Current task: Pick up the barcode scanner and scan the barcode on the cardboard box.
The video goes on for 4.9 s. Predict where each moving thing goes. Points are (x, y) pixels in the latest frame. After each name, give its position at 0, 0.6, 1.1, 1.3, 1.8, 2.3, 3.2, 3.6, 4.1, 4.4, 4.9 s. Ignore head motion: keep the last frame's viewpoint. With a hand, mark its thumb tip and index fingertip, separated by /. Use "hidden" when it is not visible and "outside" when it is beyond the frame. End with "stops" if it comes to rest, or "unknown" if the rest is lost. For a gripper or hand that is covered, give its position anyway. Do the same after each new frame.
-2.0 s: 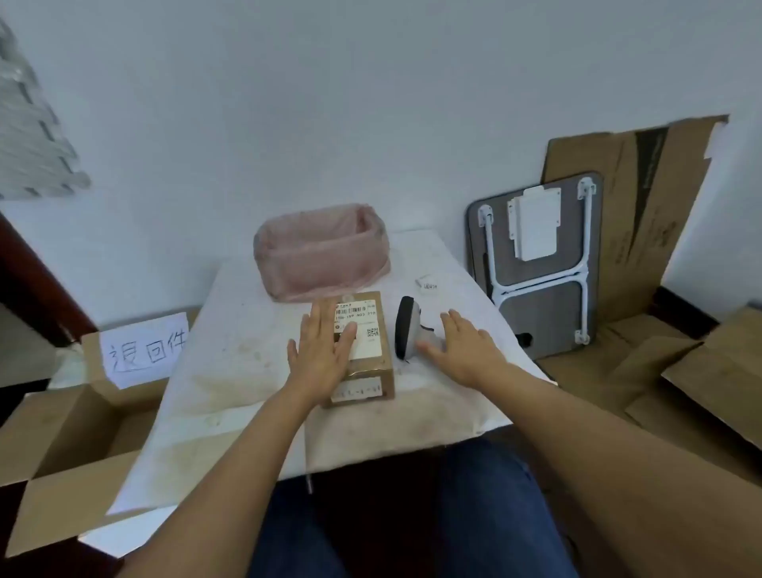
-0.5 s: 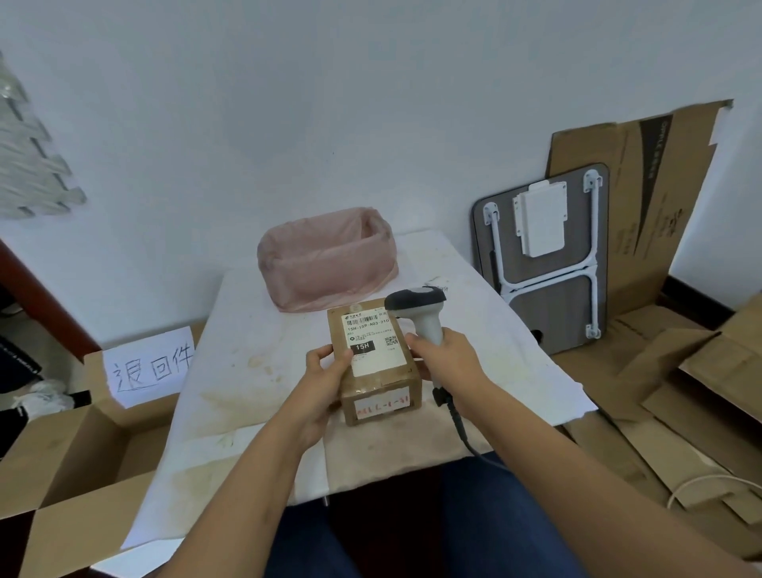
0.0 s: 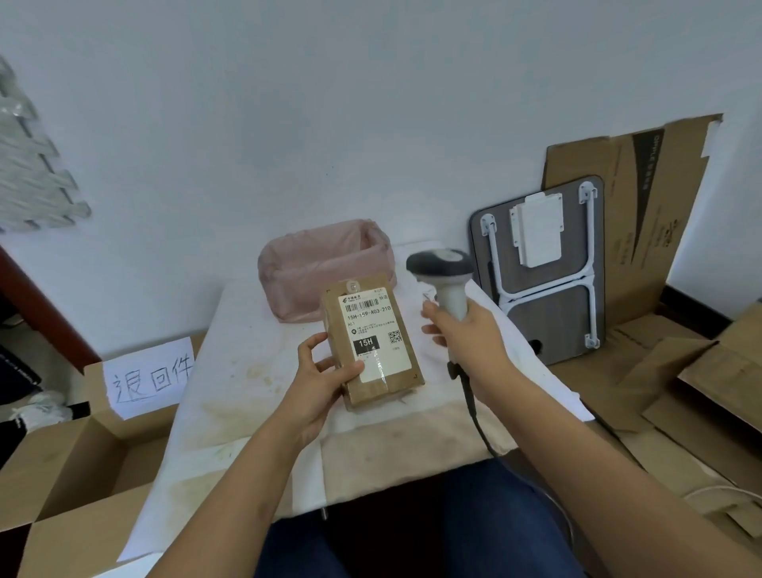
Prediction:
small cardboard box with shipping label: (373, 340) (383, 331) (385, 332) (384, 331) (385, 331) (385, 331) (383, 330) (398, 331) (399, 330) (399, 329) (394, 353)
gray and black barcode scanner: (448, 286) (432, 331) (438, 355) (439, 357) (441, 358) (441, 358) (439, 356) (471, 330) (476, 353) (474, 358) (481, 360)
left hand: (362, 370)/(333, 337) (386, 363)/(350, 311) (396, 364)/(351, 314) (396, 367)/(353, 314) (395, 366)/(353, 315) (394, 364)/(352, 315) (394, 365)/(352, 315) (393, 364)/(353, 312) (394, 365)/(354, 312) (394, 363)/(355, 311) (382, 361)/(364, 334)
right hand: (427, 302)/(430, 306) (406, 341)/(411, 344) (416, 367)/(422, 371) (415, 371)/(419, 372) (420, 370)/(419, 378) (423, 374)/(430, 386) (414, 367)/(419, 375) (455, 354)/(475, 335) (471, 375)/(483, 356) (463, 385)/(482, 345) (480, 306)/(476, 298)

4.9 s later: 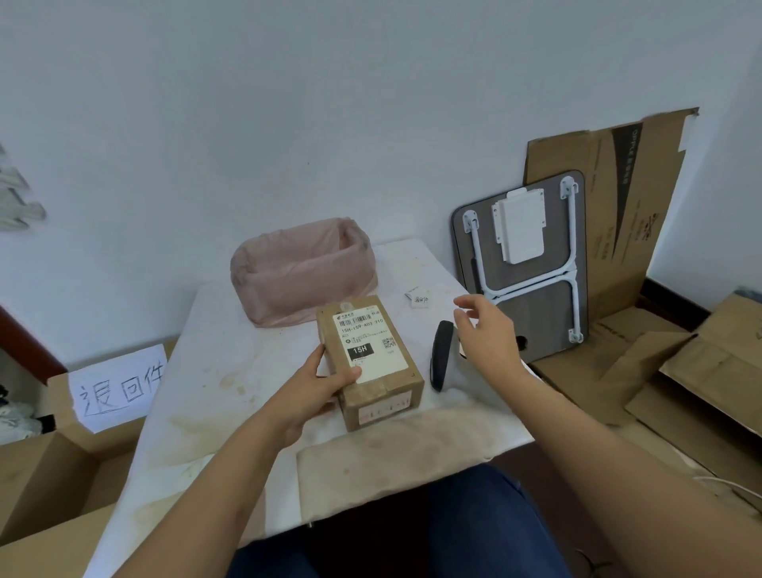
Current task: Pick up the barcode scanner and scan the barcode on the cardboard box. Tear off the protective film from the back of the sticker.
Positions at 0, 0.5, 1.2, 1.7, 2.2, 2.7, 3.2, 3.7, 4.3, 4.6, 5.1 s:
small cardboard box with shipping label: (370, 360) (369, 354) (370, 347) (355, 356) stops
white sticker with handwriting: (419, 298) (419, 298) (423, 279) (385, 303) (370, 362) (369, 369) (376, 372) (376, 368) (381, 363) (381, 360) (390, 363)
left hand: (359, 368)/(341, 339) (350, 330)/(324, 308) (346, 301)/(332, 280) (368, 305)/(373, 292) (355, 365)/(364, 368) (351, 367)/(357, 367) (376, 383)/(382, 371) (368, 381)/(374, 367) (377, 382)/(384, 368) (379, 381)/(386, 366) (388, 380)/(396, 365)
right hand: (460, 308)/(456, 298) (439, 291)/(437, 286) (431, 286)/(433, 286) (400, 304)/(397, 300) (383, 353)/(380, 342) (385, 375)/(378, 375) (385, 375)/(379, 381) (378, 374)/(378, 375) (387, 371)/(387, 370) (388, 369)/(388, 373) (396, 376)/(393, 378)

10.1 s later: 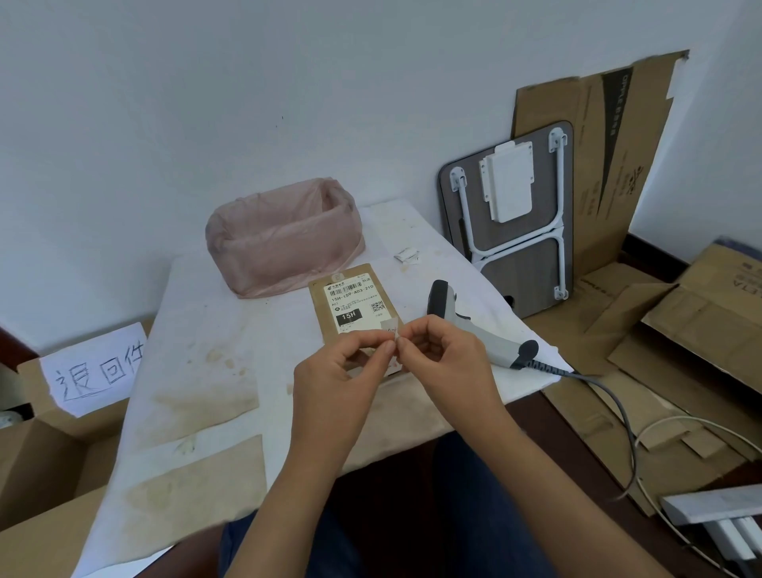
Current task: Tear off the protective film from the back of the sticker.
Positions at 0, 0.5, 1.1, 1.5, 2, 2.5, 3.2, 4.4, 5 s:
left hand: (391, 343)/(397, 337) (391, 345)/(382, 350) (394, 342)/(393, 348) (394, 342)/(399, 347) (389, 342)/(399, 347) (393, 339)/(399, 343) (386, 337)/(397, 342) (389, 337)/(395, 343) (375, 335)/(384, 338)

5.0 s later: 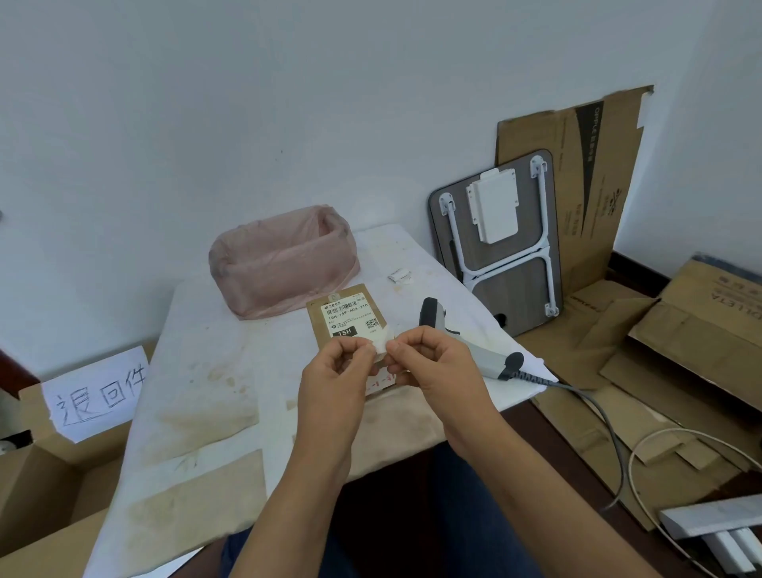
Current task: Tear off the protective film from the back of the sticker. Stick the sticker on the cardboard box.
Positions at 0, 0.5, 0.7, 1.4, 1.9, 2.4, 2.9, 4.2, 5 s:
white sticker with handwriting: (376, 342) (374, 342) (375, 343) (384, 357) (366, 349) (343, 350) (294, 321) (299, 299) (370, 319)
white sticker backing film: hidden hidden hidden hidden (385, 354) (425, 344) (311, 242) hidden hidden
left hand: (369, 348)/(376, 350) (370, 352)/(377, 352) (365, 339)/(371, 335) (382, 351)/(385, 351) (356, 344)/(362, 337) (333, 346)/(333, 348) (286, 320)/(286, 320) (292, 295)/(293, 296) (369, 302)/(371, 302)
right hand: (388, 345)/(387, 351) (391, 352)/(399, 348) (396, 356)/(407, 342) (392, 350)/(390, 360) (398, 351)/(394, 360) (422, 342)/(415, 346) (320, 246)/(326, 239) (316, 297)/(306, 294) (376, 312)/(377, 310)

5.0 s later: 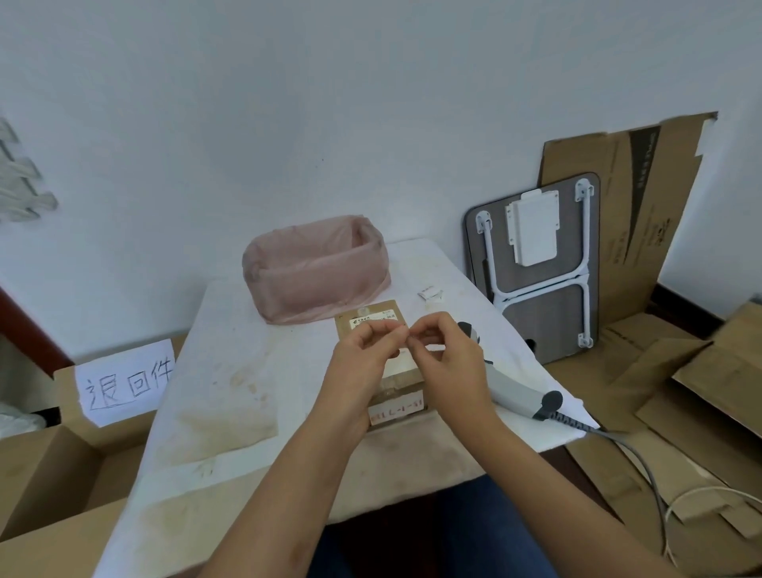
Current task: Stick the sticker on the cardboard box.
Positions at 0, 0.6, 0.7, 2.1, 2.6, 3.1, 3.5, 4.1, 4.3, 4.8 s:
white sticker with handwriting: (402, 342) (402, 343) (402, 345) (376, 340) (374, 342) (377, 342) stops
left hand: (403, 325)/(405, 325) (385, 334)/(386, 337) (383, 336)/(390, 339) (370, 355)/(367, 335) (370, 355)/(377, 345) (371, 358)/(377, 351) (369, 358)/(377, 358) (370, 354)/(379, 346) (370, 352)/(383, 343) (367, 344)/(389, 326)
right hand: (410, 336)/(411, 334) (410, 350)/(414, 338) (407, 354)/(415, 337) (388, 332)/(381, 327) (387, 332)/(381, 333) (399, 328)/(390, 324) (393, 341)/(399, 323) (396, 341)/(405, 325) (399, 341)/(404, 325) (409, 340)/(407, 326)

